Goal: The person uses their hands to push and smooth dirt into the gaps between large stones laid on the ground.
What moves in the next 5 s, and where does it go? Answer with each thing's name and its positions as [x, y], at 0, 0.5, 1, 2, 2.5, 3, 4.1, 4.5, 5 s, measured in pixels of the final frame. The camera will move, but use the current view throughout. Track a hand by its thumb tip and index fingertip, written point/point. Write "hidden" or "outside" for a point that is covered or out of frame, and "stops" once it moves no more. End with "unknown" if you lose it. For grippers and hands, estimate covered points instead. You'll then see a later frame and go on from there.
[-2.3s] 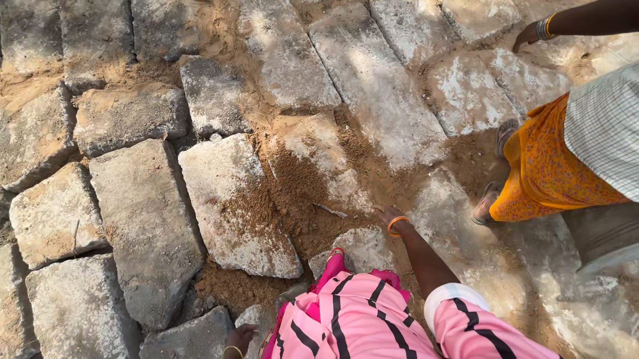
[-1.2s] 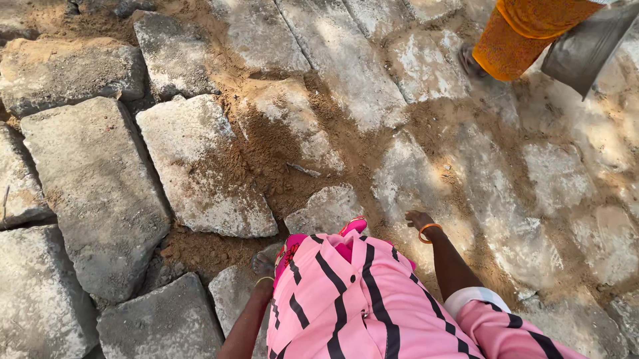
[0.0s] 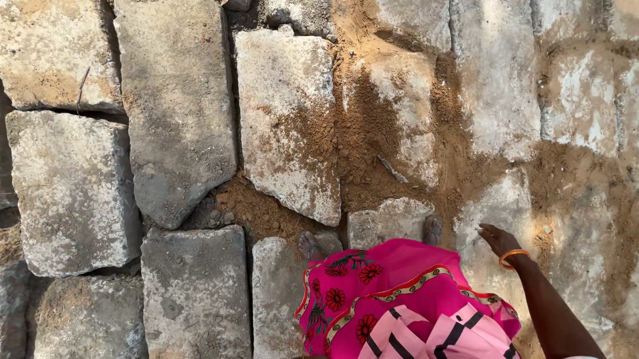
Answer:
pile of brown dirt: [354, 135] [354, 135] [349, 137] [347, 161] [342, 149] [336, 145] [347, 139] [345, 125] [348, 118]
left hand: [325, 337]/[328, 339] [289, 178]/[276, 175] [293, 147]/[278, 144] [278, 165]/[279, 171] [295, 145]/[281, 143] [296, 146]/[282, 144] [324, 122]/[306, 122] [273, 122]/[255, 133] [300, 91]/[285, 93]
right hand: [472, 224]/[473, 217] [405, 147]/[409, 134] [392, 111]/[387, 106] [390, 178]/[388, 161] [376, 184]/[375, 168] [367, 103]/[365, 104] [373, 98]/[386, 91] stops

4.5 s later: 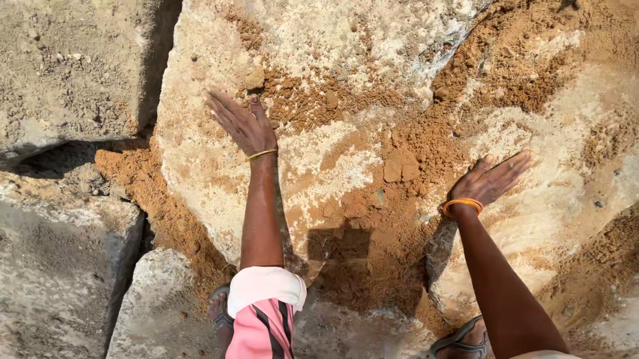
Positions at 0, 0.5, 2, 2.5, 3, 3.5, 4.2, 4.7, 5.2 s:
pile of brown dirt: [404, 179] [425, 168] [394, 211] [370, 220] [406, 208] [409, 186] [421, 155] [400, 192] [389, 217]
left hand: [256, 91]/[212, 90] [362, 46]/[323, 31] [353, 61]/[311, 44] unknown
right hand: [491, 156]/[529, 151] [495, 159]/[536, 163] [370, 202]/[365, 182] [271, 260]/[257, 239] [416, 128]/[416, 107] [402, 212]/[432, 225] [448, 138]/[483, 152] [480, 30]/[498, 32] [369, 31]/[380, 41]

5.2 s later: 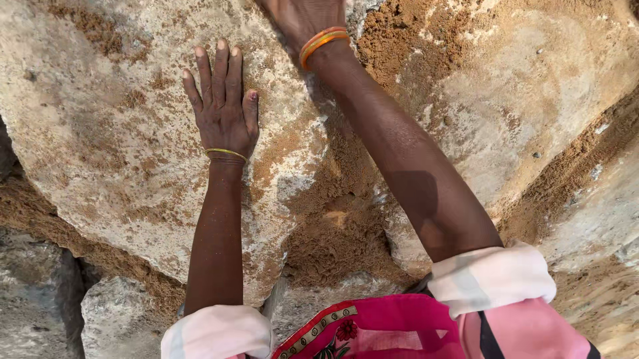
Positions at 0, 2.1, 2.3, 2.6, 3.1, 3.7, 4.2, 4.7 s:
pile of brown dirt: [339, 209] [338, 241] [332, 243] [341, 232] [341, 229] [324, 232] [330, 234] [336, 227]
left hand: [253, 86]/[237, 50] [301, 251]/[295, 225] [230, 203]/[201, 186] [227, 201]/[201, 188] [222, 196]/[194, 187] [214, 197]/[185, 183] [220, 207]/[196, 191] [226, 205]/[203, 188]

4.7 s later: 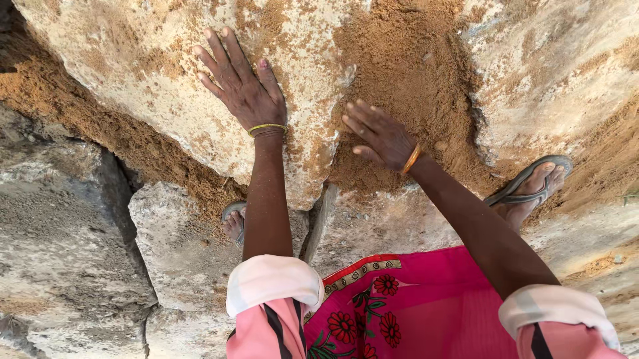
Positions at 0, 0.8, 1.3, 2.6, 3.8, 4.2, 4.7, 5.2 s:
pile of brown dirt: [404, 95] [393, 135] [370, 121] [404, 130] [387, 129] [386, 126] [395, 135] [402, 122]
left hand: [259, 59]/[227, 31] [252, 62]/[236, 45] [226, 81]/[213, 82] [285, 96]/[250, 76] [284, 98]/[252, 82] [279, 100]/[246, 82] [283, 96]/[252, 84] [260, 311]/[255, 284]
right hand: [357, 144]/[349, 107] [379, 138]/[393, 110] [456, 190]/[461, 174] [348, 145]/[376, 123] [397, 87]/[431, 55] [406, 148]/[424, 113] [407, 148]/[426, 117] [418, 273]/[427, 239]

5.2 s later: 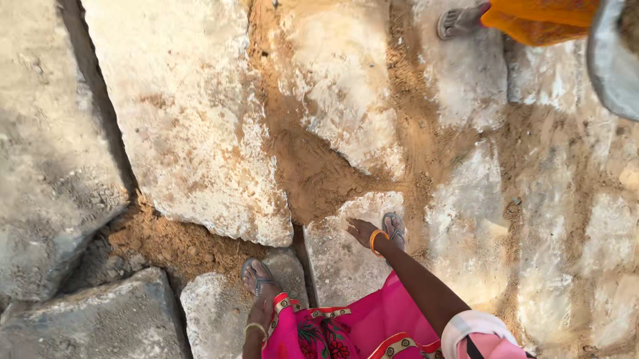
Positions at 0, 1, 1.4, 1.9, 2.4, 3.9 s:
left hand: [275, 288]/[270, 287] outside outside outside outside outside
right hand: [342, 226]/[344, 215] [545, 322]/[535, 308] [534, 345]/[517, 318] [496, 329]/[454, 308] [476, 329]/[435, 311] outside

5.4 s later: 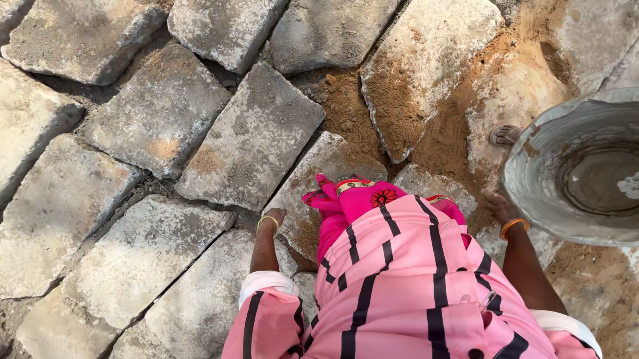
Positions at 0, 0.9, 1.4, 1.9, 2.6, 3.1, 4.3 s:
pile of brown dirt: [439, 145] [439, 145] [439, 145] [439, 145] [439, 145] [439, 145] [396, 146]
left hand: [287, 207]/[284, 212] [273, 173]/[269, 179] [250, 72]/[244, 76] [261, 28]/[255, 35] [316, 36]/[313, 35] [359, 12]/[354, 13] [387, 134]/[391, 129]
right hand: [485, 189]/[482, 189] [447, 154]/[445, 148] [426, 150]/[429, 147] [401, 151]/[401, 156] [407, 185]/[406, 191] [374, 110]/[378, 113] [391, 132]/[390, 135]

